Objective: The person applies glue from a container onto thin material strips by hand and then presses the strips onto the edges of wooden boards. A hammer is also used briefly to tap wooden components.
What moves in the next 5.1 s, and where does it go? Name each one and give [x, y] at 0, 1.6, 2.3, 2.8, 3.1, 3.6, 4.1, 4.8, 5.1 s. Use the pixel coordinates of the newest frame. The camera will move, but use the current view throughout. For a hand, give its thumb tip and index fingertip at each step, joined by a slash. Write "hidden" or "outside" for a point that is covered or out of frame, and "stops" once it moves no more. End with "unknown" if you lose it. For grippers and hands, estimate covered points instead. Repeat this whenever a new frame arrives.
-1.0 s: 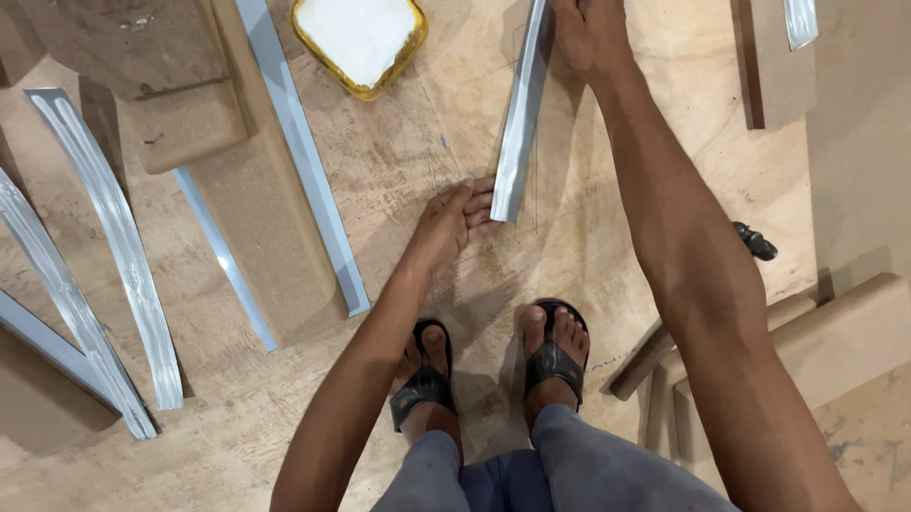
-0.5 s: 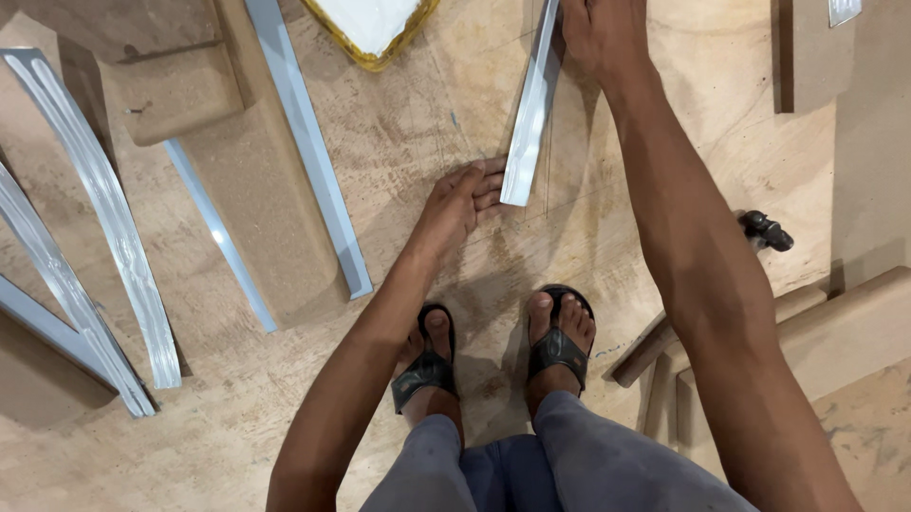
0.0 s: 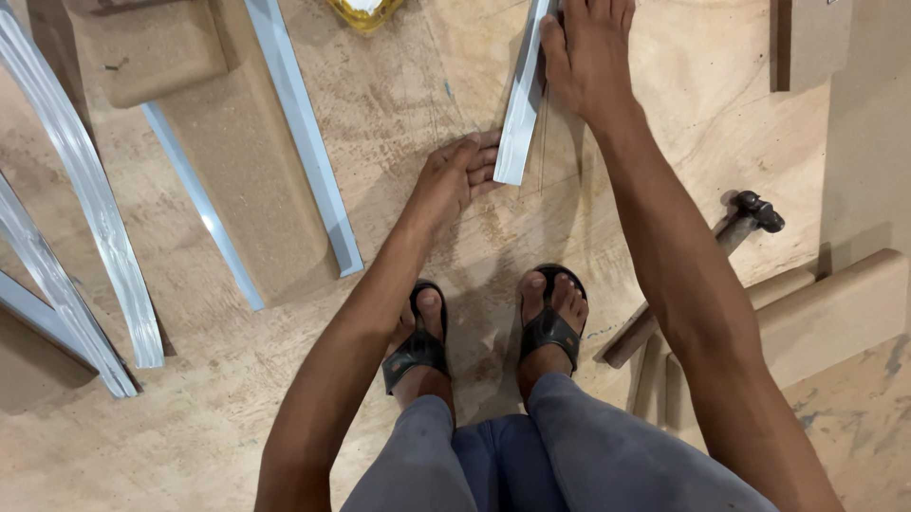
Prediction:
glue-coated pale blue edging strip: [532, 68] [535, 98] [537, 90] [553, 20] [550, 32] [553, 25] [558, 33] [529, 69] [526, 83]
left hand: [474, 133]/[502, 134] [501, 165]/[512, 140] [503, 159]/[512, 130] [505, 144]/[513, 127] [495, 122]/[494, 98] [514, 144]/[514, 126] [514, 147]/[505, 119] [494, 135]/[503, 111] [490, 136]/[501, 114]
right hand: [547, 31]/outside [546, 178]/[544, 127] [579, 129]/[559, 84] unknown

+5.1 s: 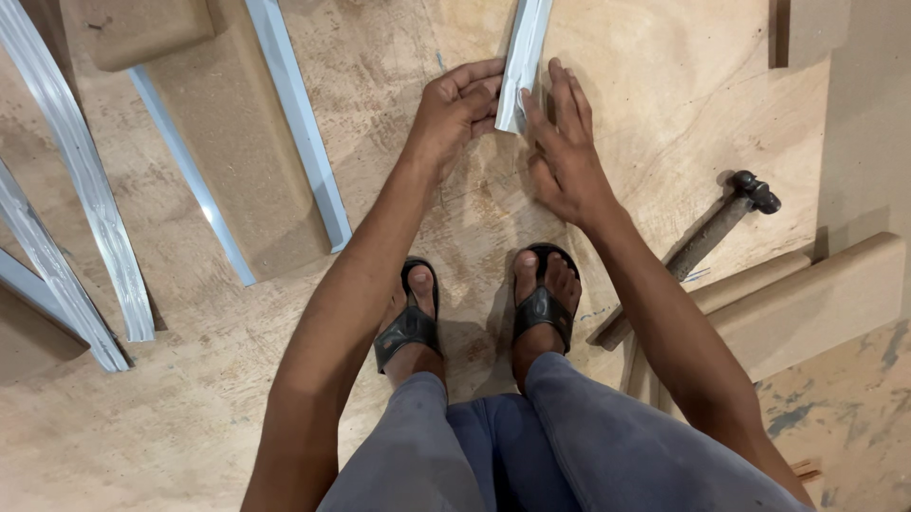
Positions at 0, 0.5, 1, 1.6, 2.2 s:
glue-coated pale blue edging strip: [531, 28] [529, 33] outside outside outside
left hand: [493, 89]/[504, 65] [490, 86]/[502, 64] [502, 91]/[506, 64] [501, 134]/[506, 103] [508, 131]/[513, 108]
right hand: [544, 154]/[520, 93] [538, 182]/[517, 144] [585, 107]/[612, 36] [517, 64]/outside [529, 63]/outside

